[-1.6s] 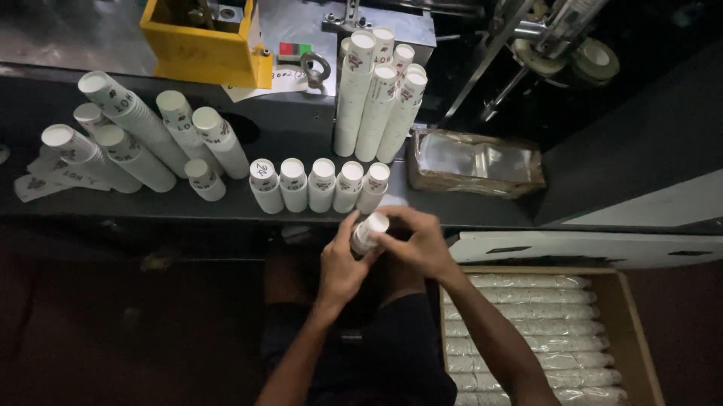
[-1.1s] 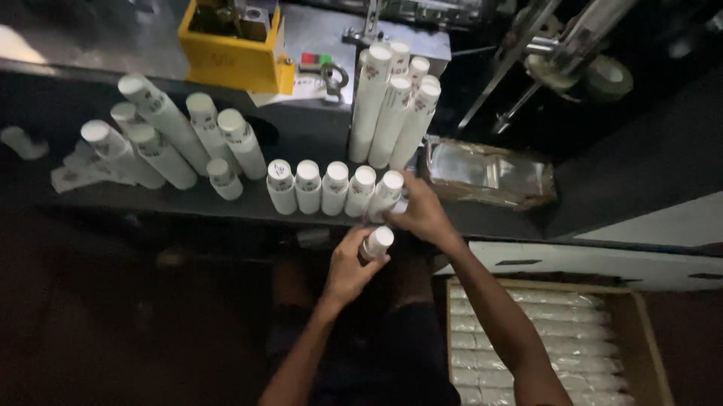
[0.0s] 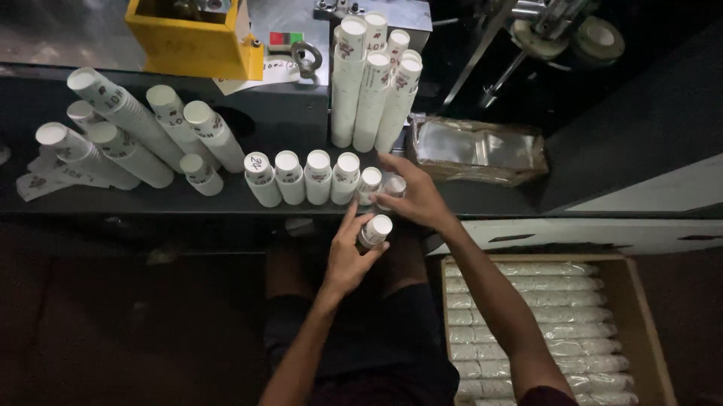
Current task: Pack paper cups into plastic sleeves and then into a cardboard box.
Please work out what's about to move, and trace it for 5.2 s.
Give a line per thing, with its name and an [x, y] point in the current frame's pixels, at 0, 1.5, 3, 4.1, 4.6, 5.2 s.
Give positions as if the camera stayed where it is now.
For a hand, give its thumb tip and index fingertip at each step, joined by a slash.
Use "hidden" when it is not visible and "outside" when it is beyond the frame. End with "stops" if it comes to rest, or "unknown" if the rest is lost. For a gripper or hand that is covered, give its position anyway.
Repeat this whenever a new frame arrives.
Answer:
short stack of paper cups: [375, 231] [174, 193] [176, 166] [176, 166] [176, 166] hidden
stack of white paper cups: [368, 187] [368, 187] [368, 187] [368, 187] [368, 187] [369, 227]
clear plastic sleeve: hidden hidden [390, 246] [364, 280] [378, 215] [368, 248]
left hand: [386, 247]/[374, 215] [201, 188]/[159, 175] [383, 246]/[381, 250] [370, 249]/[361, 247] [353, 180]/[356, 180] [338, 216]/[337, 218]
right hand: [371, 199]/[383, 151] [380, 223]/[383, 195] [413, 246]/[414, 216] [375, 299]/[372, 290] [389, 161]/[379, 166] [371, 205]/[369, 201]

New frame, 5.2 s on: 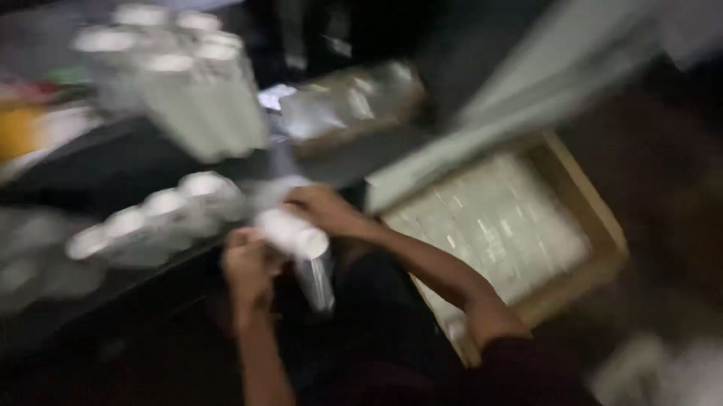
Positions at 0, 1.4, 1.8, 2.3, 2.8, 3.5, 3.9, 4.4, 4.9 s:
stack of white paper cups: [291, 232] [452, 304] [451, 309] [441, 300] [436, 303] [452, 301] hidden hidden hidden
clear plastic sleeve: [303, 250] [451, 304] [450, 309] [440, 301] [435, 303] [451, 302] hidden hidden hidden
clear plastic sleeve: hidden hidden hidden hidden hidden hidden hidden [335, 131] [302, 224]
left hand: [260, 234]/[260, 236] [341, 281]/[335, 273] [349, 279]/[344, 270] [343, 282]/[336, 271] [347, 287]/[338, 275] [345, 287]/[337, 275] [334, 287]/[328, 272] [315, 307]/[309, 291] [294, 245]/[290, 245]
right hand: [284, 210]/[283, 206] [445, 289]/[443, 303] [450, 292]/[446, 304] [442, 286]/[457, 288] [425, 303]/[437, 307] [443, 303]/[456, 292] [422, 215]/[423, 206] [338, 138]/[345, 135] [340, 246]/[328, 222]

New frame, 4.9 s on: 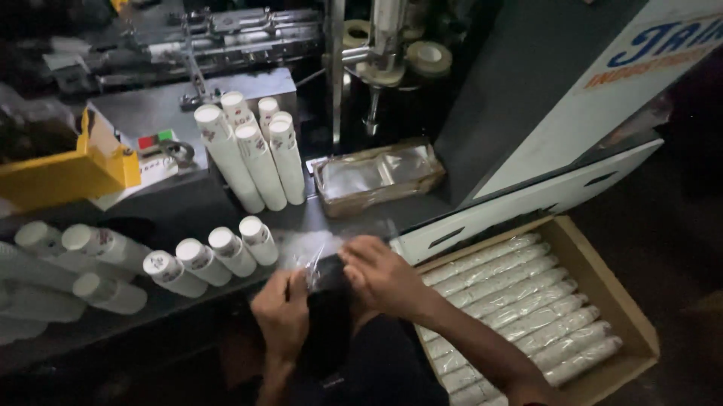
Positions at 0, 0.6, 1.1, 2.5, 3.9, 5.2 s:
stack of white paper cups: [259, 240] [259, 240] [259, 240] [382, 309] hidden [547, 289]
clear plastic sleeve: [316, 254] [332, 323] [318, 269] [392, 304] hidden [547, 289]
left hand: [307, 272]/[303, 273] [303, 284]/[307, 307] [266, 275]/[275, 273] [361, 320]/[360, 307] [299, 290]/[309, 290] [331, 323]/[336, 325]
right hand: [347, 276]/[339, 254] [335, 313]/[322, 309] [311, 252]/[300, 266] [380, 326]/[374, 304] [355, 263]/[352, 242] [447, 258]/[451, 254]

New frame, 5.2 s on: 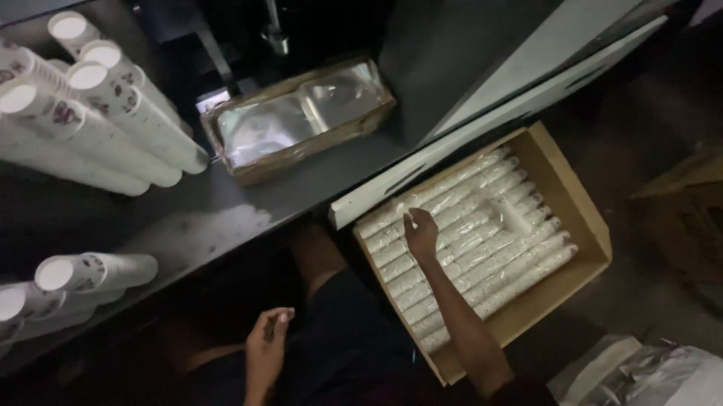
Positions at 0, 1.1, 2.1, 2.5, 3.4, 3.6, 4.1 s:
stack of white paper cups: [96, 272] [96, 272] [96, 272] [96, 272] [220, 278] [299, 337] [302, 340]
clear plastic sleeve: hidden [284, 286] [258, 339] [249, 349] [237, 265] [307, 325] [314, 339]
left hand: [284, 313]/[291, 312] [291, 328]/[242, 290] [229, 320]/[239, 344] [220, 340]/[234, 344] [179, 302]/[197, 289] [224, 317]/[240, 299] [308, 298]/[305, 306]
right hand: [406, 215]/[410, 209] [295, 308]/[279, 289] [271, 322]/[260, 317] [249, 331]/[260, 333] [238, 273]/[227, 259] [234, 298]/[232, 266] [312, 301]/[314, 292]

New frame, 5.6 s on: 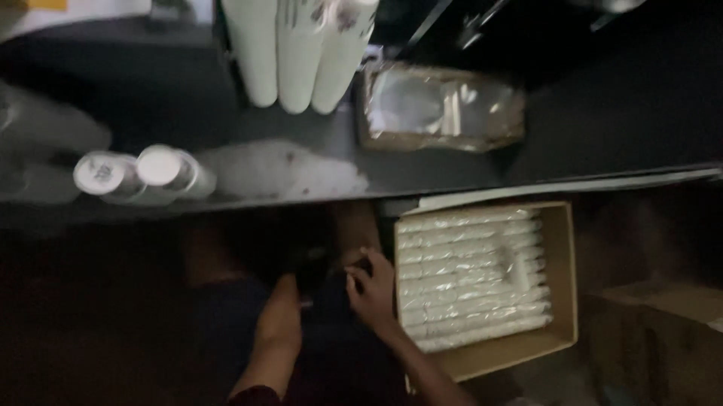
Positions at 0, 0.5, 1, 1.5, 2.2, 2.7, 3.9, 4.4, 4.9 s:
stack of white paper cups: hidden hidden hidden hidden outside [489, 340] stops
clear plastic sleeve: hidden hidden hidden hidden outside [489, 340] stops
clear plastic sleeve: hidden hidden hidden hidden hidden hidden [334, 276] [275, 299] [273, 312]
left hand: [299, 279]/[294, 273] [313, 216]/[310, 206] [326, 142]/[329, 132] [285, 201]/[290, 190] [322, 400]/[321, 363] [278, 359]/[281, 340] [291, 251]/[293, 256] [252, 258]/[256, 286] [223, 265]/[233, 265]
right hand: [350, 278]/[350, 268] [342, 259]/[352, 246] [347, 239]/[352, 232] [332, 239]/[337, 223] [315, 392]/[299, 348] [424, 287]/[420, 260] [368, 241]/[364, 219] [295, 282]/[281, 273] [268, 245]/[261, 258]

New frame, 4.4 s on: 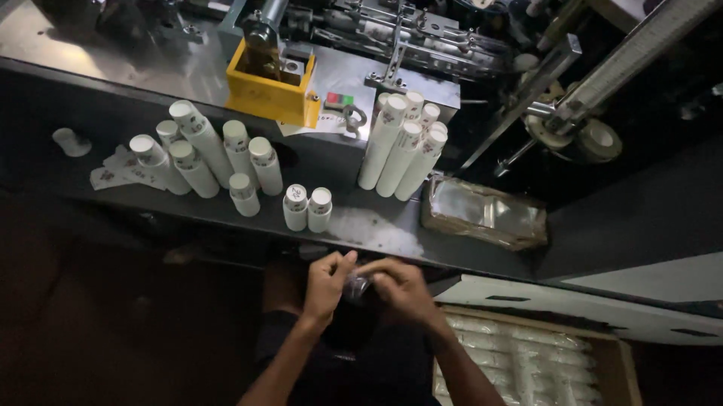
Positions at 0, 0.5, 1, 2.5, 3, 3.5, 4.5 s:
stack of white paper cups: [320, 210] [320, 210] [338, 220] hidden hidden hidden hidden
clear plastic sleeve: [357, 288] [357, 289] [344, 225] hidden hidden hidden hidden
tall stack of paper cups: hidden hidden hidden hidden hidden [434, 103] [350, 215]
left hand: [350, 254]/[346, 277] [333, 252]/[339, 254] [321, 226]/[320, 226] [386, 280]/[387, 268] [298, 313]/[302, 309] [264, 275]/[241, 223] [332, 274]/[317, 260]
right hand: [374, 278]/[366, 269] [370, 236]/[362, 246] [353, 216]/[354, 220] unknown

